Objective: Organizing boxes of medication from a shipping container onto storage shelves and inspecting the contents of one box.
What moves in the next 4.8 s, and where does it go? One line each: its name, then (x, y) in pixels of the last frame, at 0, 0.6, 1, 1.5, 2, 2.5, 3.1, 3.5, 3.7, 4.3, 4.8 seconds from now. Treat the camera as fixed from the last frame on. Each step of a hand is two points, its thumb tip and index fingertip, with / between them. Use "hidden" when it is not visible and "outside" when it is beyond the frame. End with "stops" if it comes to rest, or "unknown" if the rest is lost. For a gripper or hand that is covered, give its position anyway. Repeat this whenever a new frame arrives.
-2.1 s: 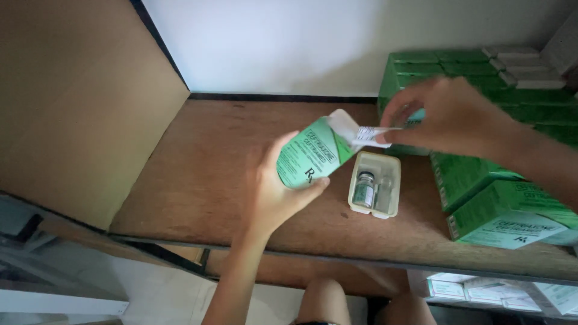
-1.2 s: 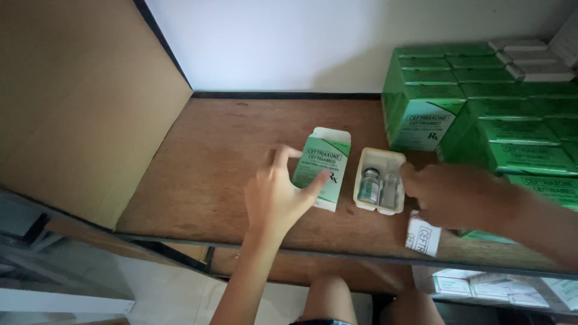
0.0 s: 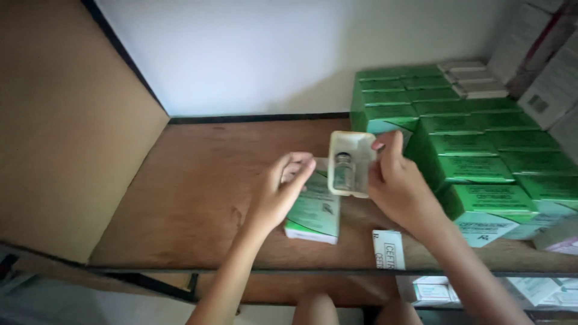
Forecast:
white plastic tray with vial and ampoule: (352, 164) (344, 148) (338, 150) (333, 153) (336, 153) (334, 154) (337, 158) stops
left hand: (311, 165)/(312, 161) (328, 167)/(317, 130) (326, 171)/(314, 134) (331, 179)/(310, 136) (322, 176)/(308, 136) (324, 182)/(307, 138) (325, 186)/(309, 144) stops
right hand: (374, 166)/(381, 144) (366, 154)/(378, 133) (360, 158)/(351, 152) (351, 164)/(343, 153) (358, 161)/(344, 158) (348, 171)/(341, 156) (343, 174)/(343, 156) (347, 164)/(343, 161) (352, 158)/(348, 155) (345, 168)/(346, 160) (342, 179)/(344, 159)

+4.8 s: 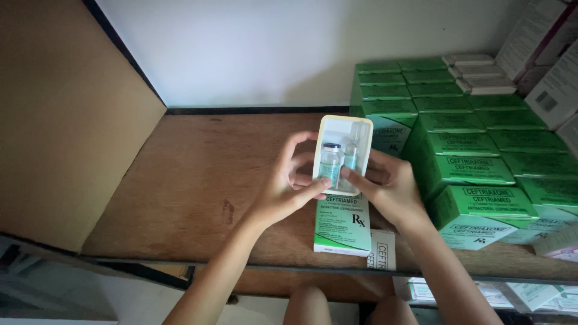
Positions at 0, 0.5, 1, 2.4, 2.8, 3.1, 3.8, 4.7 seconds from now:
white plastic tray with vial and ampoule: (342, 155) (342, 152) (342, 151) (338, 152) (338, 153) (337, 153) (328, 148) (330, 153)
folded white paper leaflet: (383, 250) (383, 250) (383, 250) (383, 250) (383, 250) (383, 250) (383, 250) (391, 205)
left hand: (328, 182)/(315, 137) (327, 180)/(316, 134) (327, 179)/(314, 133) (323, 180)/(309, 136) (323, 181)/(310, 135) (324, 181)/(310, 136) (319, 177)/(294, 130) (322, 180)/(306, 132)
right hand: (344, 174)/(347, 153) (346, 170)/(345, 154) (345, 170)/(343, 154) (345, 177)/(343, 152) (343, 177)/(342, 151) (343, 177)/(341, 152) (356, 189)/(384, 136) (385, 214)/(398, 190)

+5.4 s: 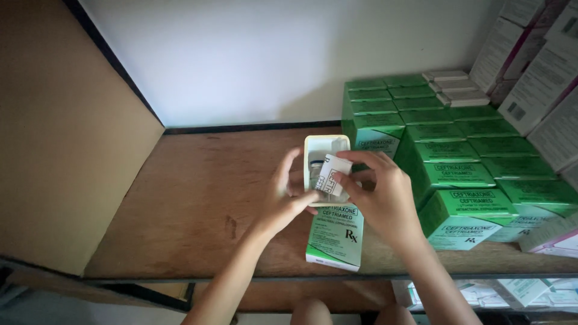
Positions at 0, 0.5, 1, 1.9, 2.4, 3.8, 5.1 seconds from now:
green ceftriaxone box: (336, 233) (336, 233) (336, 233) (343, 225) (345, 227) (353, 212) (358, 213)
white plastic tray with vial and ampoule: (326, 170) (328, 169) (309, 151) (348, 150) (342, 153) (363, 168) hidden
folded white paper leaflet: (334, 175) (334, 176) (318, 158) (354, 159) (347, 162) (368, 174) hidden
left hand: (317, 195)/(303, 148) (329, 183)/(308, 149) (314, 166)/(291, 140) (351, 162)/(336, 124) (344, 163)/(331, 118) (353, 181)/(363, 146) (337, 181)/(324, 156)
right hand: (337, 178)/(340, 156) (342, 179)/(341, 142) (345, 191)/(355, 178) (346, 197)/(357, 184) (332, 209)/(363, 194) (336, 204)/(395, 172) (338, 209)/(369, 187)

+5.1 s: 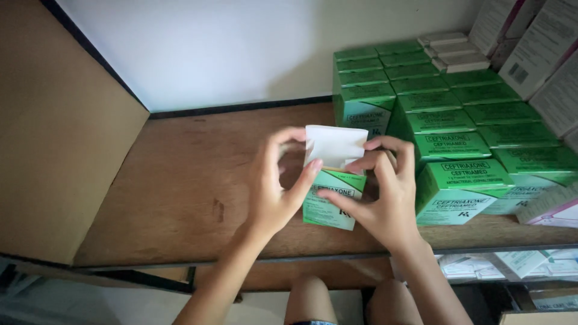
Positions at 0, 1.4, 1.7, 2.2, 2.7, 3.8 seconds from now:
green ceftriaxone box: (333, 196) (335, 198) (335, 196) (337, 186) (348, 167) (367, 124)
left hand: (319, 162)/(305, 135) (319, 180)/(319, 173) (329, 188)/(318, 176) (323, 188)/(319, 165) (329, 197)/(318, 162) (351, 135)/(341, 113)
right hand: (323, 191)/(355, 167) (351, 183)/(350, 173) (348, 190)/(348, 177) (349, 190)/(353, 168) (347, 207)/(383, 160) (349, 173)/(383, 131)

